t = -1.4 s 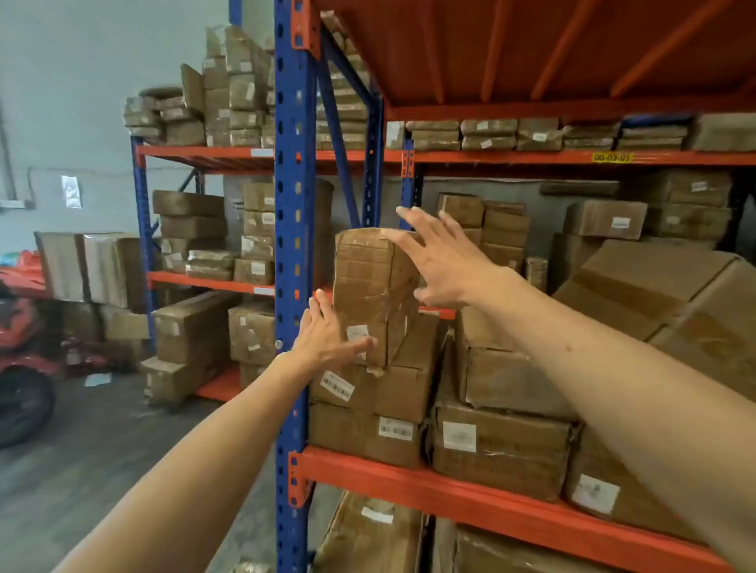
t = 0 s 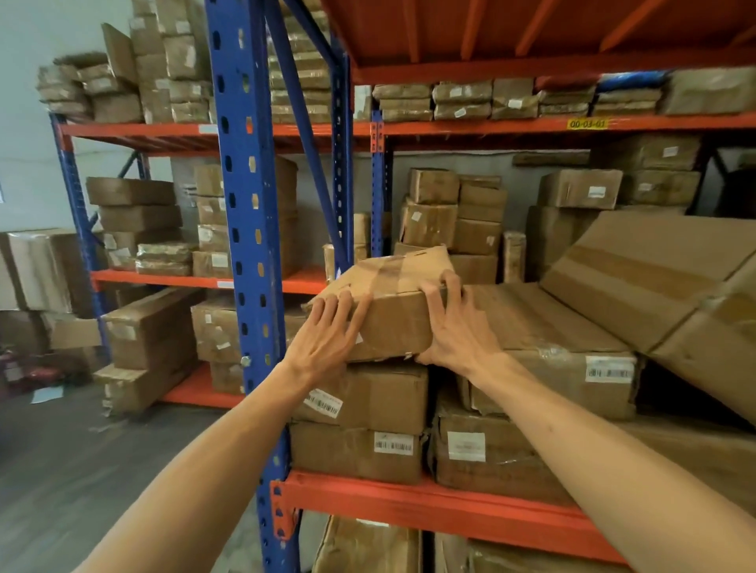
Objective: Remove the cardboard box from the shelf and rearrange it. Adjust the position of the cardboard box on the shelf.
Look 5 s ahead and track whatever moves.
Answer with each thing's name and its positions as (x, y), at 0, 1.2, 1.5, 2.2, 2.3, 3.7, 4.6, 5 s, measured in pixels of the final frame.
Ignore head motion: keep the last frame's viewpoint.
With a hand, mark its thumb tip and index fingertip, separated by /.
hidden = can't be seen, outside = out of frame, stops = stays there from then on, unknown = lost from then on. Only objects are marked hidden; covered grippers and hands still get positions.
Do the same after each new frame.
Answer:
cardboard box with torn white label: (384, 305) (380, 320) (378, 321) (362, 314) stops
cardboard box marked 4028: (667, 289) (667, 289) (667, 289) (667, 289) (667, 289) (581, 267) (586, 273) (743, 234)
left hand: (338, 355)/(360, 292) (322, 376)/(317, 304) (327, 376)/(319, 306) (596, 364)/(582, 265) (656, 357)/(624, 255) (676, 164)/(618, 177) (592, 187)/(565, 194) (752, 182)/outside
right hand: (412, 358)/(421, 282) (401, 384)/(423, 312) (408, 380)/(425, 309) (668, 343)/(704, 254) (713, 329)/outside (718, 205)/(711, 206) (698, 276)/(684, 290) outside

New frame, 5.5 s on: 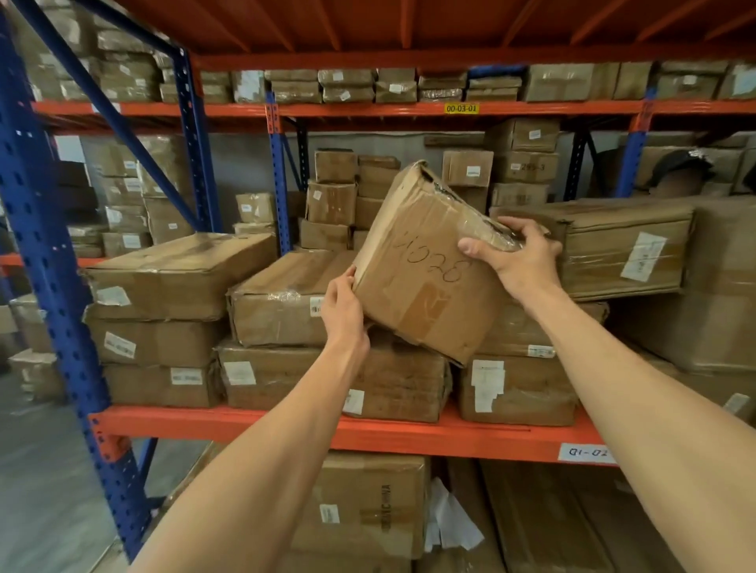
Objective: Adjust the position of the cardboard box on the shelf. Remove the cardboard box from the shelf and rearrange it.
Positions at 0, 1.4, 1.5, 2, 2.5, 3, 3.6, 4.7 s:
cardboard box marked 4028: (431, 266) (414, 290) (415, 288) (412, 282) (405, 283) stops
cardboard box with slanted white label: (608, 248) (608, 248) (608, 248) (608, 248) (608, 248) (606, 256) (563, 224) (521, 231)
left hand: (347, 280)/(357, 268) (400, 286)/(380, 229) (398, 286)/(381, 234) (400, 284)/(383, 237) (489, 265)/(466, 198) (618, 223)/(576, 203) (543, 233)/(514, 239) (494, 261)/(472, 221)
right hand: (459, 240)/(496, 218) (419, 286)/(443, 249) (419, 284)/(441, 248) (419, 282)/(439, 251) (586, 267)/(608, 252) (648, 275)/(638, 283) (596, 216)/(609, 200) (538, 277)/(554, 237)

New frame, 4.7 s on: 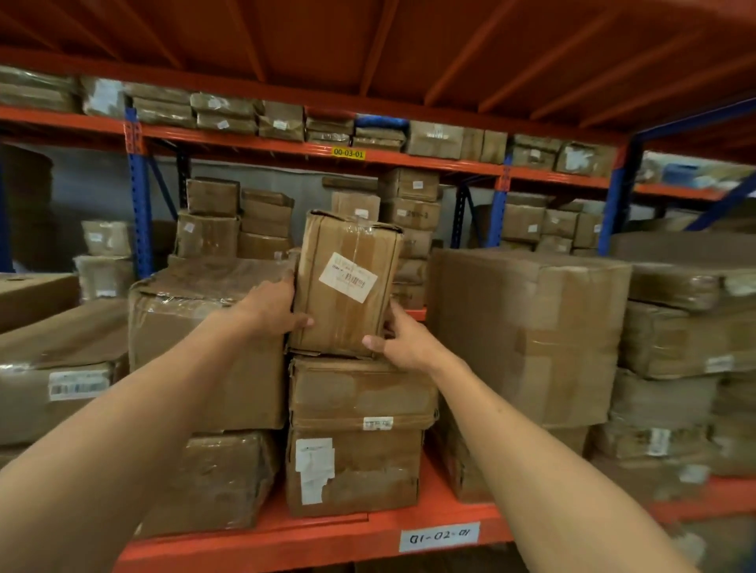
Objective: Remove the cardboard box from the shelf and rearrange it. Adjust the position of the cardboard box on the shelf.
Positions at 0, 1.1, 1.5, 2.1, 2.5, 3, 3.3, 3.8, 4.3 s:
cardboard box with slanted white label: (345, 286) (296, 273) stops
cardboard box marked 3503: (532, 337) (558, 340) (562, 350) (584, 365) (555, 325) (569, 374) (542, 388) (535, 373) (517, 358)
left hand: (313, 320)/(295, 272) (571, 288)/(537, 262) (594, 294)/(549, 271) (586, 271)/(566, 283) (473, 305)/(490, 295) (491, 419)/(498, 396) (431, 409)/(413, 414) (506, 431)/(498, 333) (493, 413)/(488, 321)
right hand: (358, 339)/(383, 292) (609, 411)/(587, 419) (621, 420)/(596, 417) (663, 437)/(611, 434) (669, 334)/(638, 338) (679, 331)/(655, 344) (646, 332)/(648, 328) (552, 398)/(567, 353) (531, 380)/(545, 339)

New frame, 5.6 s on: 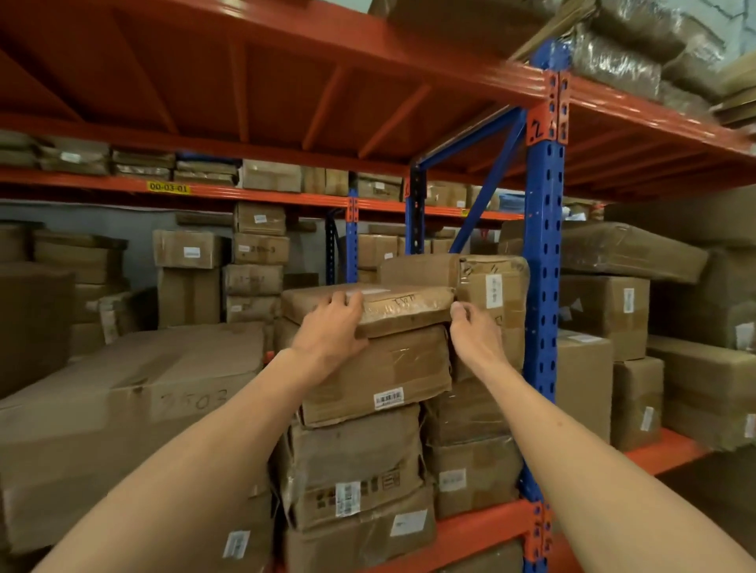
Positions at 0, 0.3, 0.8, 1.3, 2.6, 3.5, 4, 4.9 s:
thin flat taped cardboard box: (372, 307) (356, 313) (289, 300) (147, 302) (178, 345) stops
worn cardboard box with small barcode label: (372, 372) (372, 372) (372, 372) (372, 372) (372, 372) (372, 372) (371, 364) (367, 411)
left hand: (368, 338)/(361, 295) (324, 355)/(320, 313) (266, 368)/(235, 325) (216, 341)/(183, 346) (133, 362)/(120, 332) (355, 416)/(345, 320) (343, 432)/(339, 338) (417, 438)/(441, 361)
right hand: (458, 300)/(457, 304) (429, 284)/(423, 313) (298, 256)/(323, 260) (61, 312)/(118, 243) (210, 377)/(206, 318) (408, 321)/(435, 321) (397, 327)/(429, 351) (500, 425)/(469, 438)

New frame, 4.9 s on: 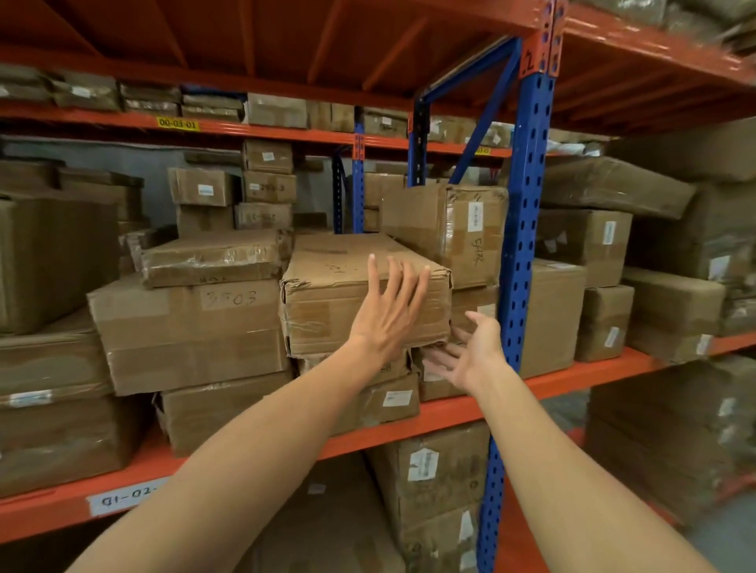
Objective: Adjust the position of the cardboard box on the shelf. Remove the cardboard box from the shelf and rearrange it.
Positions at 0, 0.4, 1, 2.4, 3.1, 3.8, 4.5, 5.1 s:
worn cardboard box with small barcode label: (360, 298) (373, 268) (294, 188) (357, 284) (361, 271) (384, 267) stops
cardboard box marked 5HR: (455, 233) (455, 233) (455, 233) (455, 233) (455, 233) (455, 233) (454, 243) (478, 253)
left hand: (399, 323)/(418, 265) (431, 306)/(463, 215) (339, 128)/(243, 71) (338, 320)/(332, 265) (326, 301)/(318, 257) (383, 261)/(355, 211) (505, 226)/(473, 184) (570, 193)/(496, 163)
right hand: (461, 314)/(440, 326) (403, 335)/(366, 359) (340, 244)/(296, 251) (385, 289)/(422, 244) (369, 281)/(391, 253) (465, 275)/(460, 288) (513, 258)/(477, 285) (538, 290)/(497, 304)

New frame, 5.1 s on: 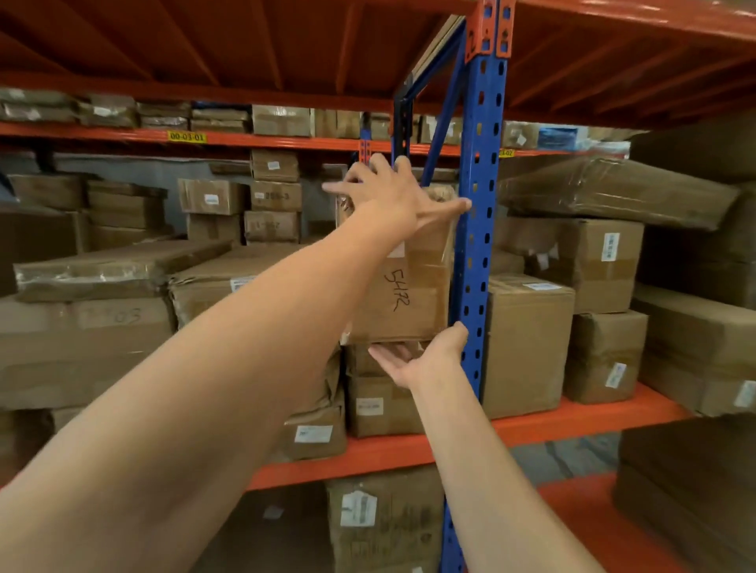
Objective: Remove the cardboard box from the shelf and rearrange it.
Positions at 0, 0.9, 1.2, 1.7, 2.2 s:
cardboard box marked 5HR: (398, 272) (357, 248) (396, 241) (402, 277) (391, 272)
left hand: (468, 200)/(392, 164) (347, 177)/(328, 220) (354, 190)/(361, 229) (359, 230)/(353, 272) (352, 282)/(348, 232)
right hand: (454, 321)/(412, 335) (424, 241)/(406, 264) (449, 204)/(449, 223) (419, 234)/(450, 243) (389, 250)/(442, 233)

